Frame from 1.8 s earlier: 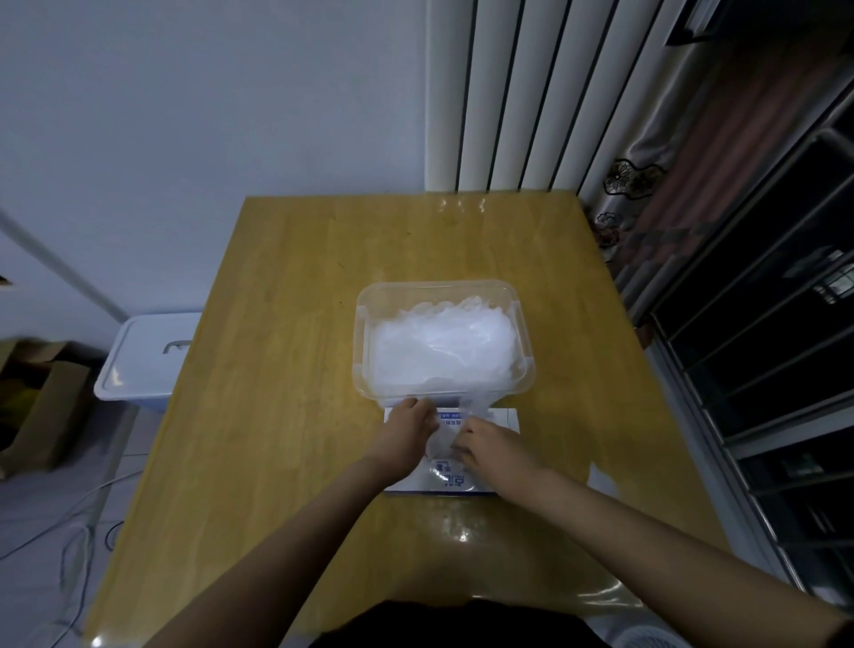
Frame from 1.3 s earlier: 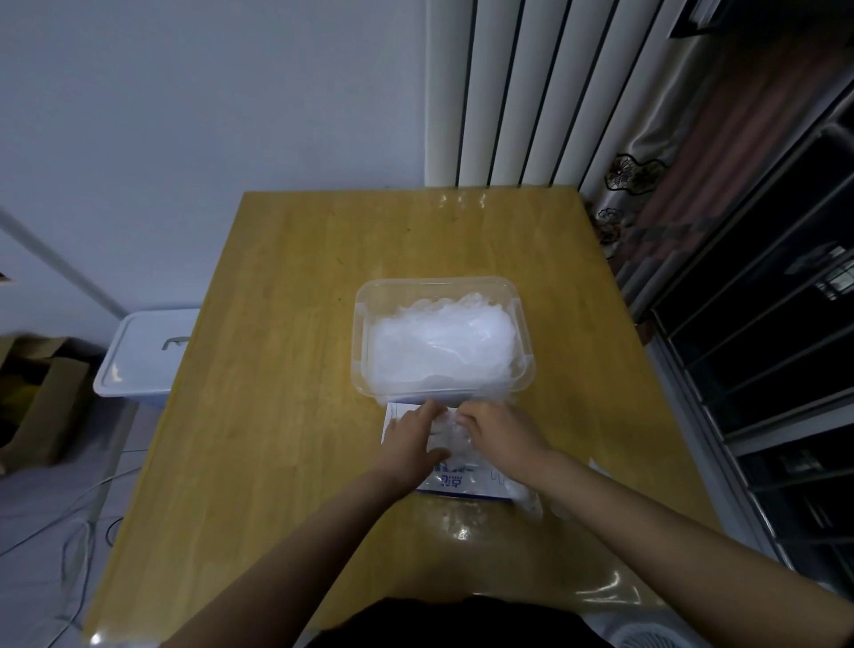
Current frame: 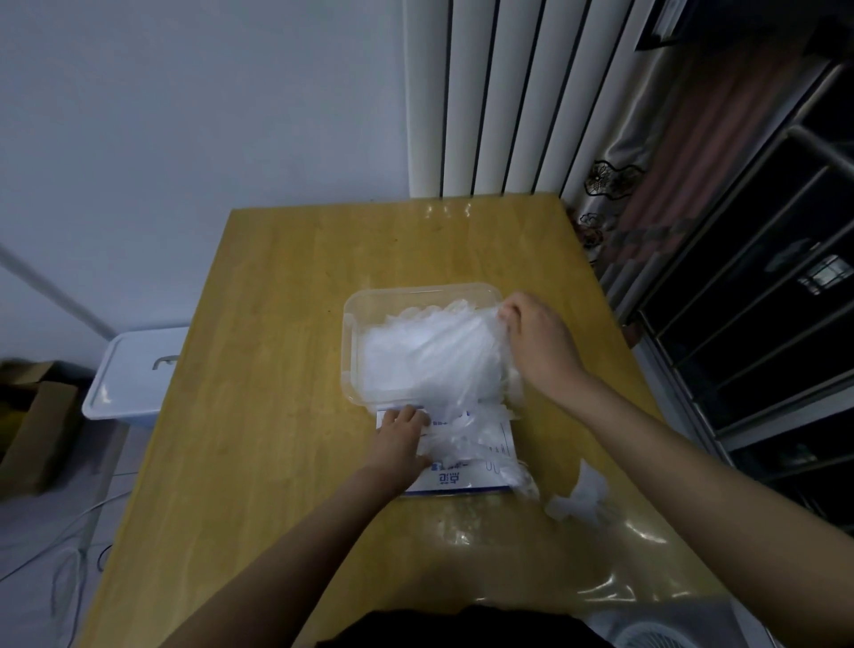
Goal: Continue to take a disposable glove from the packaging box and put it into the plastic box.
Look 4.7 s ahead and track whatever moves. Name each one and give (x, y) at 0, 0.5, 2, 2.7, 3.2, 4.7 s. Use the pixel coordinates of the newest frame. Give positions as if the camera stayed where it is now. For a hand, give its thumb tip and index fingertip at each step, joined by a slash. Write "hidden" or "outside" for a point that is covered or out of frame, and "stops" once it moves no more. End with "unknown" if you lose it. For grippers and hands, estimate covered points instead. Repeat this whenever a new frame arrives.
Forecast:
clear disposable glove: (464, 363) (452, 352) (426, 304) (429, 350) (430, 362) (431, 352)
left hand: (435, 451)/(432, 414) (414, 350)/(407, 296) (364, 346)/(377, 342) (397, 374)/(409, 334) (390, 380)/(409, 345) (454, 421)/(456, 423)
right hand: (509, 303)/(500, 318) (467, 291)/(469, 308) (464, 336)/(442, 347) (436, 372)/(420, 330) (455, 369)/(435, 343) (465, 424)/(454, 410)

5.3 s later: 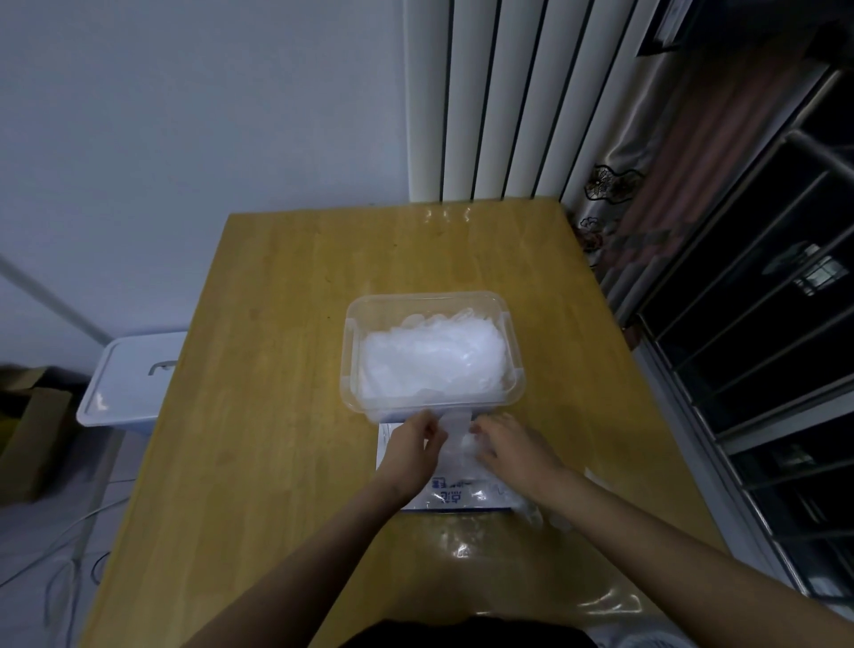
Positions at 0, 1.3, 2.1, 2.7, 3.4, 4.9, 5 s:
clear disposable glove: (458, 448) (466, 385) (438, 333) (412, 262) (427, 342) (432, 358) (432, 358)
left hand: (441, 426)/(442, 438) (437, 380)/(436, 386) (402, 292)/(411, 293) (377, 281)/(379, 260) (377, 327)/(403, 323) (434, 451)/(453, 431) (445, 466)/(452, 430)
right hand: (476, 444)/(470, 434) (505, 307)/(493, 329) (473, 276)/(464, 289) (479, 263)/(458, 267) (423, 333)/(421, 331) (468, 446)/(455, 432) (477, 449)/(469, 440)

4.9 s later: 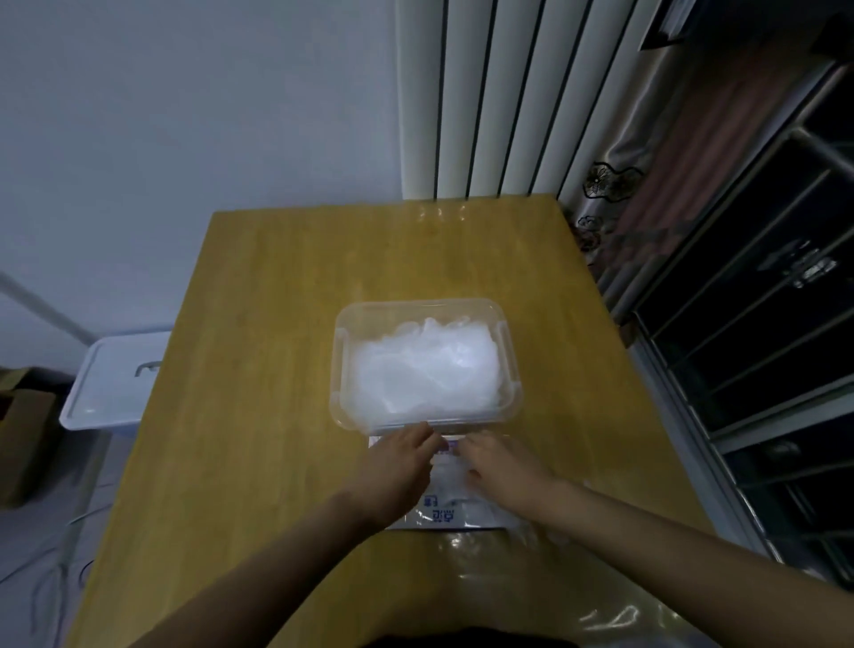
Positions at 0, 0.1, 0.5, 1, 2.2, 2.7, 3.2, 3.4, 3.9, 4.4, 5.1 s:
clear disposable glove: (460, 484) (461, 481) (464, 485) (464, 487) (446, 483) (436, 476) (451, 456) (465, 465) (482, 392) (465, 402) (472, 418)
left hand: (428, 468)/(448, 447) (440, 483)/(447, 445) (443, 489)/(446, 443) (444, 492)/(446, 439) (422, 443)/(423, 453) (432, 494)/(429, 440) (435, 499)/(432, 428) (434, 499)/(430, 437) (436, 490)/(442, 446) (439, 392)/(426, 381) (447, 503)/(447, 474)
right hand: (463, 462)/(449, 447) (472, 465)/(465, 454) (465, 446)/(476, 468) (471, 441)/(456, 420) (441, 445)/(453, 433) (447, 442)/(447, 454) (453, 432)/(460, 409) (468, 410)/(472, 428) (512, 319)/(502, 332) (472, 328)/(468, 345) (507, 343)/(494, 359)

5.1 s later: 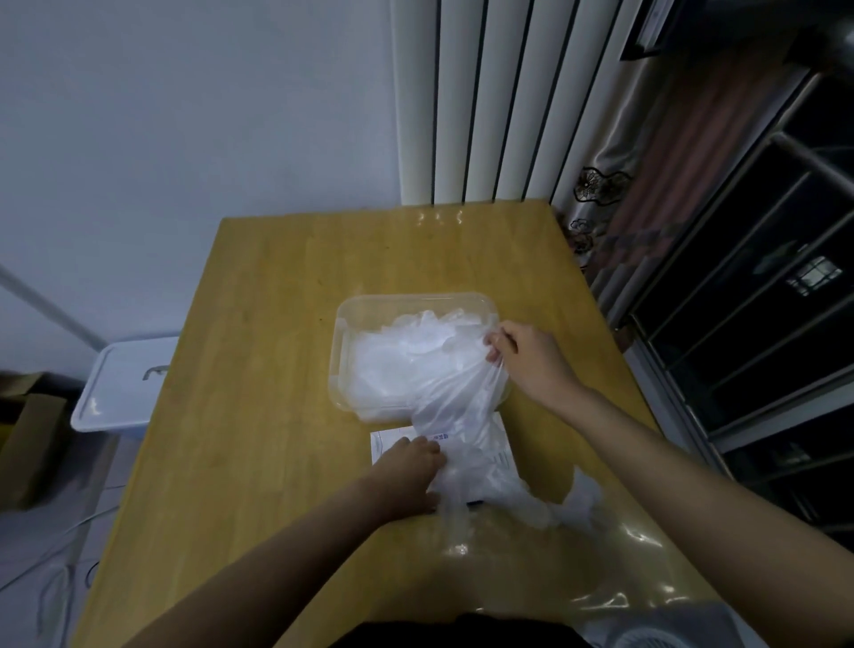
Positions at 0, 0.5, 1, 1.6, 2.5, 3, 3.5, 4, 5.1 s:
clear disposable glove: (463, 398) (469, 393) (453, 379) (422, 364) (414, 329) (423, 350) (421, 368) (424, 354) (424, 354)
clear disposable glove: (487, 484) (487, 484) (487, 484) (487, 484) (487, 484) (487, 484) (487, 484) (487, 484) (445, 464)
left hand: (441, 483)/(442, 457) (438, 483)/(447, 457) (419, 373)/(421, 353) (422, 317)/(413, 316) (382, 360)/(382, 362) (395, 341)/(388, 337) (387, 395)/(400, 365) (406, 365)/(426, 343) (421, 425)/(414, 435)
right hand: (496, 329)/(484, 344) (498, 328)/(485, 343) (478, 324)/(476, 346) (434, 316)/(430, 290) (460, 359)/(416, 338) (425, 370)/(418, 357) (447, 393)/(423, 363) (426, 387)/(424, 390) (421, 428)/(448, 448)

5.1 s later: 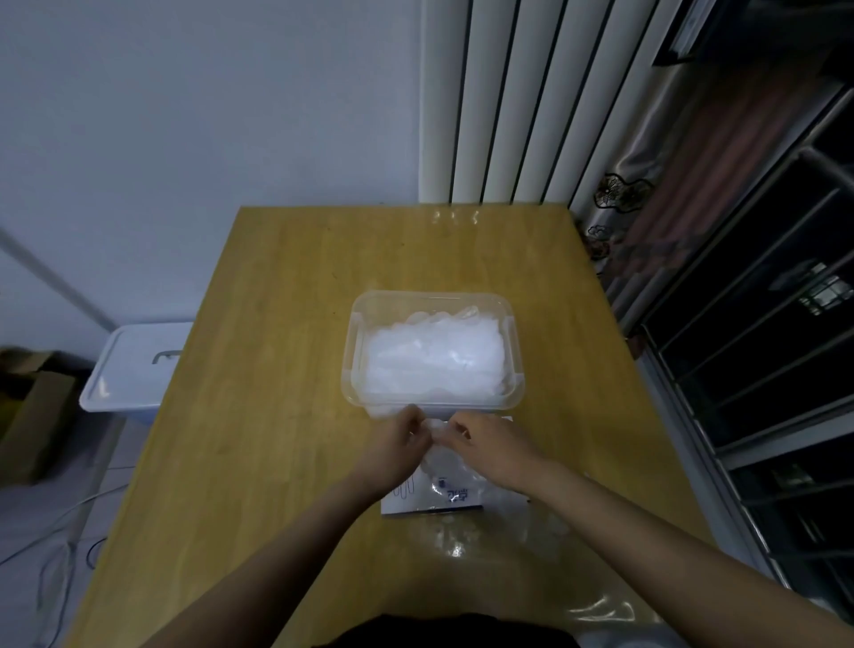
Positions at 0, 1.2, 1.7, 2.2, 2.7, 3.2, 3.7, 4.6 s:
clear disposable glove: (456, 465) (432, 347) (446, 360) (449, 343) (424, 299) (429, 336) (434, 364) (434, 356)
clear disposable glove: hidden (485, 474) (485, 474) (485, 474) (485, 474) (485, 474) (485, 474) (466, 470)
left hand: (433, 424)/(426, 434) (388, 351)/(395, 361) (409, 334)/(399, 268) (414, 303)/(405, 294) (365, 351)/(379, 339) (381, 344)/(408, 336) (406, 402)/(421, 358) (449, 483)/(461, 424)
right hand: (433, 427)/(460, 449) (462, 359)/(470, 343) (468, 330)/(463, 344) (473, 303)/(466, 295) (468, 329)/(451, 335) (441, 329)/(446, 339) (459, 385)/(442, 349) (467, 456)/(463, 447)

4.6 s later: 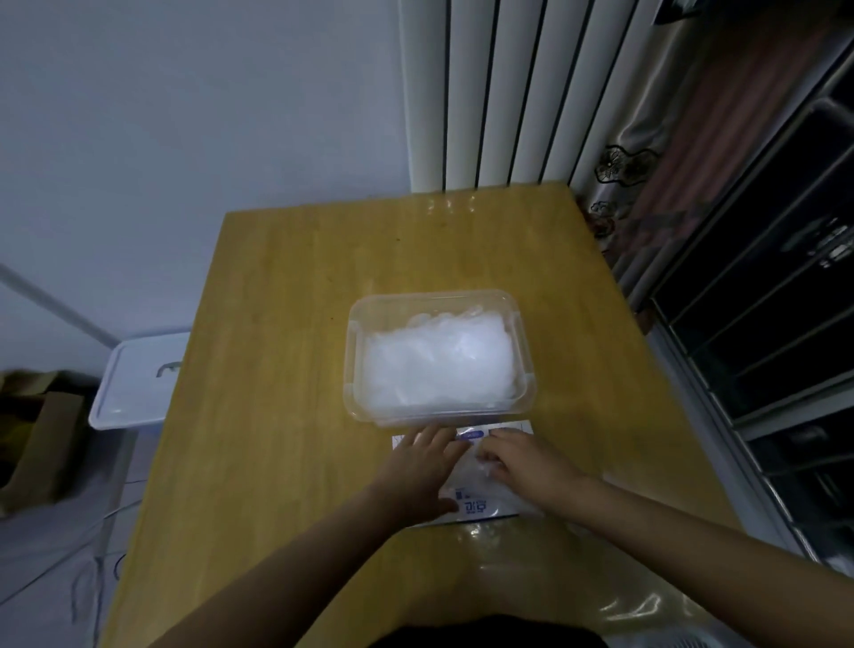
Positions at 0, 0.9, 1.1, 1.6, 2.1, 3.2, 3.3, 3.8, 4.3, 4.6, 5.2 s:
clear disposable glove: (480, 478) (496, 461) (497, 447) (505, 401) (495, 395) (463, 366) (458, 369) (457, 374) (442, 379) (445, 356) (434, 304)
left hand: (464, 494)/(472, 430) (456, 471)/(458, 436) (456, 471)/(459, 432) (488, 447)/(475, 409) (478, 389)/(466, 395) (422, 369)/(422, 360) (421, 361)/(421, 355) (420, 359)/(421, 343) (430, 339)/(426, 325) (416, 305)/(415, 316) (396, 262)/(397, 267)
right hand: (480, 464)/(475, 454) (500, 397)/(502, 415) (502, 384)/(506, 403) (515, 327)/(520, 354) (489, 330)/(500, 360) (523, 312)/(513, 323) (518, 295)/(513, 284) (493, 309)/(462, 306) (444, 321)/(432, 310) (498, 311)/(457, 297) (457, 259)/(453, 252)

